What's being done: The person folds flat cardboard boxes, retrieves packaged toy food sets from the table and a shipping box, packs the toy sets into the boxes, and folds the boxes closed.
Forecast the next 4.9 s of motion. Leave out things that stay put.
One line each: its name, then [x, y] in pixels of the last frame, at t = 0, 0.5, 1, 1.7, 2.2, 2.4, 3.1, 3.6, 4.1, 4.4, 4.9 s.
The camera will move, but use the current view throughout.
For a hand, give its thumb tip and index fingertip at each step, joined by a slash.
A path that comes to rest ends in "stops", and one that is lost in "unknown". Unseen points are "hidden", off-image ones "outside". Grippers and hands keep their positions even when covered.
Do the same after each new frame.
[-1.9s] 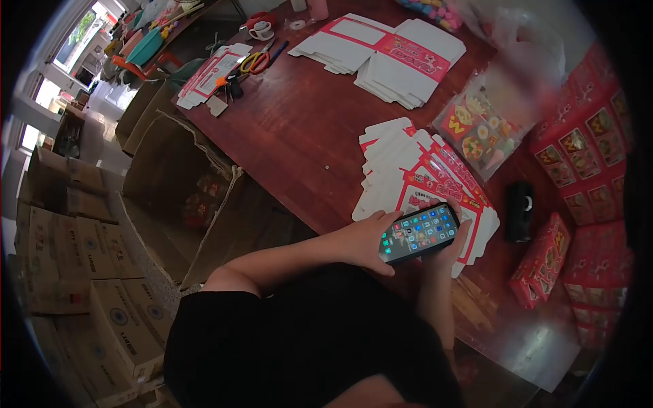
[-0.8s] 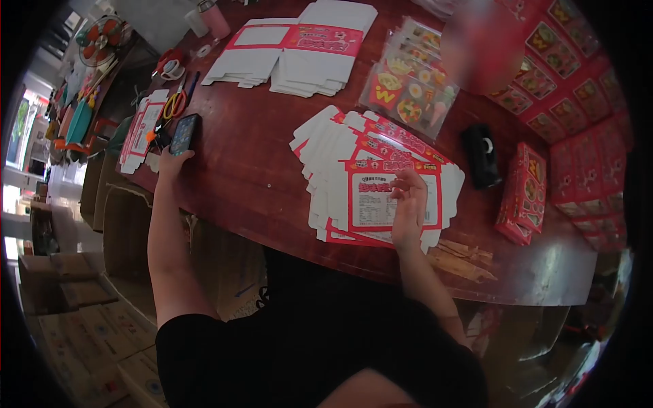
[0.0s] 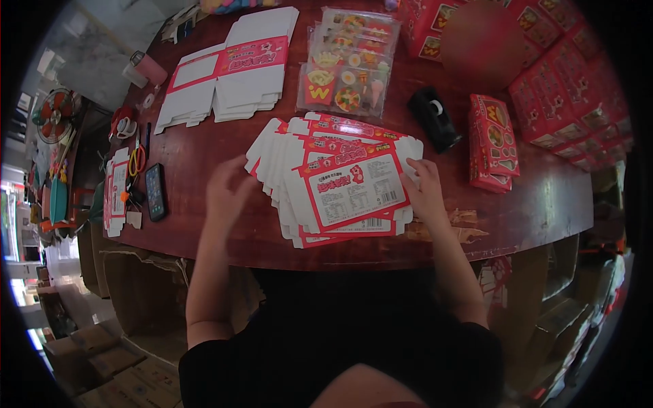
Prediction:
red and white cardboard box: [355, 189] [356, 198] [338, 215] [314, 204] [308, 193] [326, 202] [310, 206] [205, 171] stops
red and white cardboard box: hidden hidden [369, 191] [369, 191] [369, 191] [369, 191] [369, 191] [350, 180] [357, 176] [341, 204] [330, 190]
clear tray of toy food: [344, 89] [344, 89] [344, 89] [327, 126] [430, 117] [413, 118] [340, 148] hidden hidden hidden hidden
left hand: [254, 179]/[243, 159] [353, 190]/[345, 165] [333, 228]/[324, 191] [301, 200]/[299, 188] [295, 208]/[282, 181] [308, 204]/[299, 183] [288, 207]/[283, 187] [267, 168]/[252, 132] [354, 168]/[360, 144] [345, 183]/[340, 183] [326, 215]/[317, 182]
right hand: [405, 176]/[410, 162] [382, 178]/[380, 168] [353, 193]/[353, 185] [371, 108]/[376, 103] [418, 154]/[426, 132] [414, 137]/[422, 120] [351, 167]/[352, 164] [391, 185]/[399, 152] [400, 161]/[408, 135] [380, 177]/[392, 162] [344, 213]/[352, 200]

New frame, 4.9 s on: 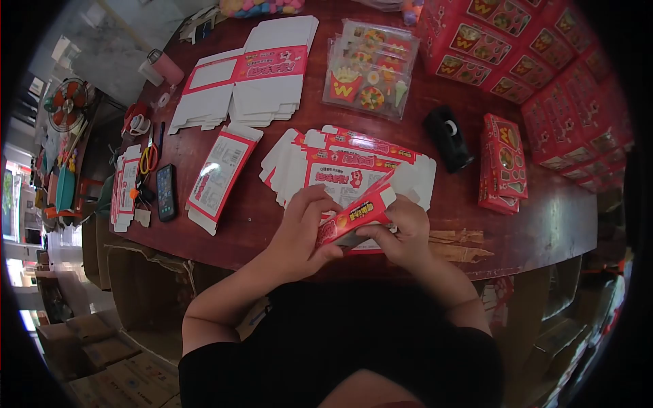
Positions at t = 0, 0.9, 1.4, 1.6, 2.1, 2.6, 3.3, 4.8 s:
red and white cardboard box: [355, 216] [306, 206] [351, 207] [352, 207] [336, 208] [332, 208] [323, 214] [246, 167]
red and white cardboard box: [342, 178] [342, 178] [342, 178] [342, 178] [342, 178] [342, 178] [342, 178] [372, 200]
clear tray of toy food: [366, 90] [409, 90] [424, 113] [433, 119] [415, 122] [401, 122] [401, 142] hidden
left hand: [342, 233]/[335, 201] [293, 217]/[283, 194] [330, 221]/[318, 191] [330, 220]/[316, 189] [319, 221]/[308, 193] [312, 222]/[303, 194] [294, 221]/[293, 201] [359, 195]/[345, 197]
right hand: [358, 231]/[367, 219] [432, 102]/[425, 95] [437, 147]/[434, 138] [460, 159]/[437, 153] [453, 136]/[423, 150] [423, 135]/[412, 130] [424, 160]/[427, 131] [402, 182]/[425, 167]

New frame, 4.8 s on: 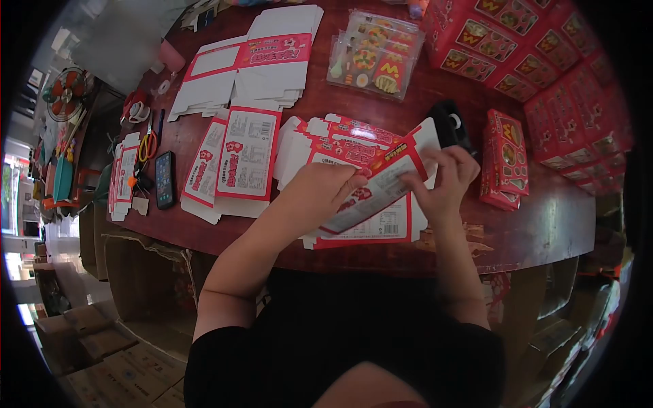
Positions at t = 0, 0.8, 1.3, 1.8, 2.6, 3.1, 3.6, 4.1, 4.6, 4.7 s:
red and white cardboard box: [377, 189] [323, 204] [313, 195] [343, 198] [345, 207] [271, 148] [276, 145] stops
red and white cardboard box: [375, 224] [375, 224] [375, 224] [375, 224] [375, 224] [375, 224] [374, 212] [368, 210] [320, 182] [313, 184]
clear tray of toy food: [369, 70] [369, 70] [343, 54] [398, 115] [402, 122] hidden hidden hidden hidden hidden
left hand: [365, 183]/[350, 185] [315, 211]/[303, 183] [300, 199]/[290, 176] [329, 206]/[312, 167] [322, 194]/[320, 177] [262, 144]/[233, 109] [361, 220]/[367, 170] [371, 205]/[370, 181] [312, 195]/[303, 173] [309, 197]/[300, 175]
right hand: [407, 172]/[431, 158] [399, 82]/[396, 65] [403, 68]/[395, 57] [491, 131]/[458, 117] [465, 106]/[466, 82] [415, 157]/[415, 148] [409, 204]/[411, 198] [386, 202]/[388, 194] [408, 56]/[395, 37] [403, 61]/[387, 43]

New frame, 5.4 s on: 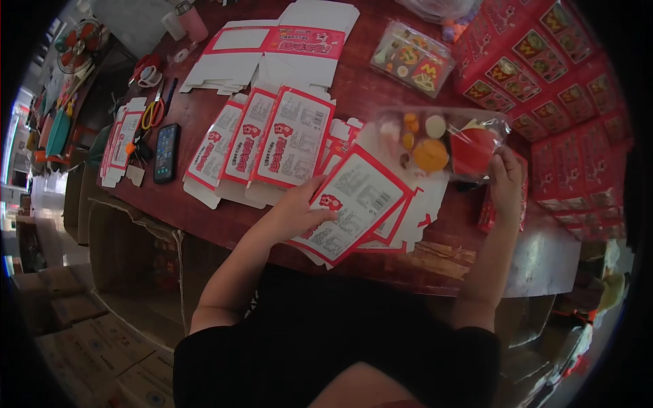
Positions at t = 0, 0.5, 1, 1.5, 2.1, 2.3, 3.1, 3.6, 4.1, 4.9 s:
red and white cardboard box: [349, 206] [376, 218] [368, 216] [300, 137] [322, 142] stops
red and white cardboard box: [393, 224] [393, 224] [393, 224] [373, 201] [432, 233] [450, 227] [380, 214] [374, 172] [351, 166] [387, 205]
clear tray of toy food: [441, 143] [475, 183] [439, 158] hidden hidden hidden hidden hidden hidden hidden
clear tray of toy food: [410, 62] [410, 62] [410, 62] [410, 62] [410, 62] [410, 62] [410, 62] [410, 62] [406, 59] [463, 152]
left hand: [336, 214]/[329, 181] [360, 217]/[356, 194] [352, 211]/[348, 191] [327, 144]/[319, 104] [404, 209]/[417, 177] [407, 222]/[405, 208] [363, 204]/[367, 206] [344, 194]/[339, 161] [331, 189]/[328, 164] [356, 220]/[351, 177]
right hand: [497, 153]/[488, 145] [472, 200]/[484, 186] [494, 165]/[486, 150] [413, 207]/[427, 180] [452, 226]/[463, 211] [455, 205]/[493, 195] [387, 221]/[389, 203] [414, 87]/[415, 73] [430, 82]/[427, 70] [538, 204]/[507, 162]

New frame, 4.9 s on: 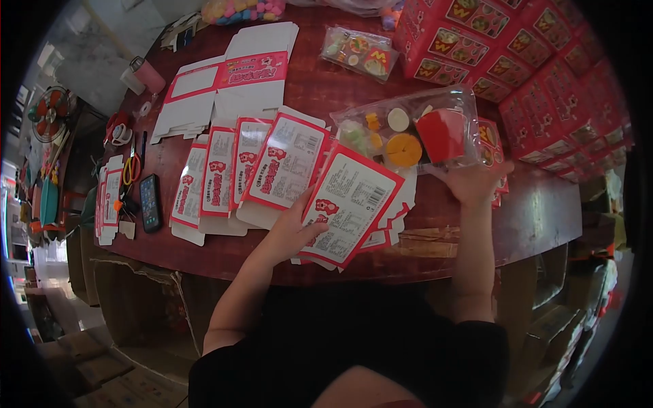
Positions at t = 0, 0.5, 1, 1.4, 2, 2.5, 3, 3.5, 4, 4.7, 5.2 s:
red and white cardboard box: [345, 204] [361, 220] [366, 210] [363, 223] [355, 230] [353, 230] [356, 231] [345, 171] [364, 213] [353, 235] [353, 238]
clear tray of toy food: [410, 133] [417, 144] hidden hidden hidden hidden hidden hidden hidden hidden hidden
left hand: [325, 226]/[313, 187] [334, 222]/[331, 203] [343, 218]/[335, 196] [352, 182]/[337, 155] [340, 184]/[338, 180] [348, 176]/[343, 163] [350, 209]/[355, 185] [289, 162]/[282, 156] [350, 223]/[330, 175] [346, 200]/[331, 183] [344, 189]/[338, 180]
right hand: [504, 159]/[460, 128] [418, 166]/[421, 139] [400, 170]/[399, 162] [390, 172]/[391, 157] [382, 183]/[376, 172] [380, 177]/[381, 177] [385, 165]/[380, 168] [408, 179]/[405, 166] [383, 210]/[384, 185] [383, 190]/[380, 183] [375, 185]/[377, 182]

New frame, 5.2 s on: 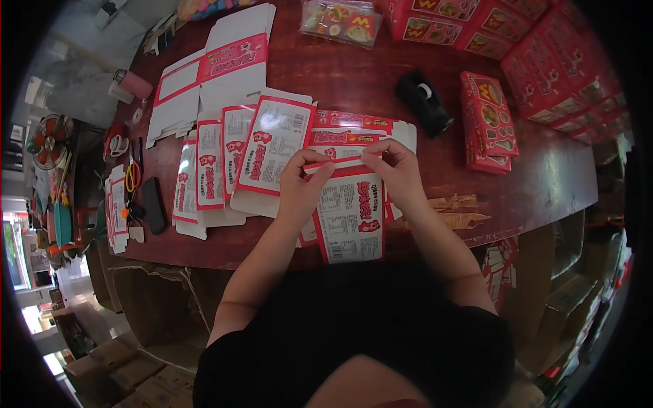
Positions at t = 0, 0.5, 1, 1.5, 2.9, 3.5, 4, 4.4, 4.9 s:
red and white cardboard box: [350, 216] [353, 216] [335, 207] [334, 209] [317, 232] [314, 200] [313, 146] [310, 144] [326, 146]
left hand: [331, 167]/[324, 158] [326, 179]/[322, 174] [292, 159]/[298, 157] [292, 163]/[298, 161] [332, 172]/[330, 171] [285, 148]/[282, 138] [245, 152]/[251, 140] [245, 155]/[250, 144] [256, 153]/[263, 141]
right hand: [365, 159]/[366, 155] [380, 173]/[375, 159] [432, 129]/[448, 115] [444, 120]/[446, 117] [348, 192]/[325, 144] [431, 118]/[428, 108] [441, 119]/[442, 119] [444, 133]/[444, 134] [407, 164]/[414, 119]

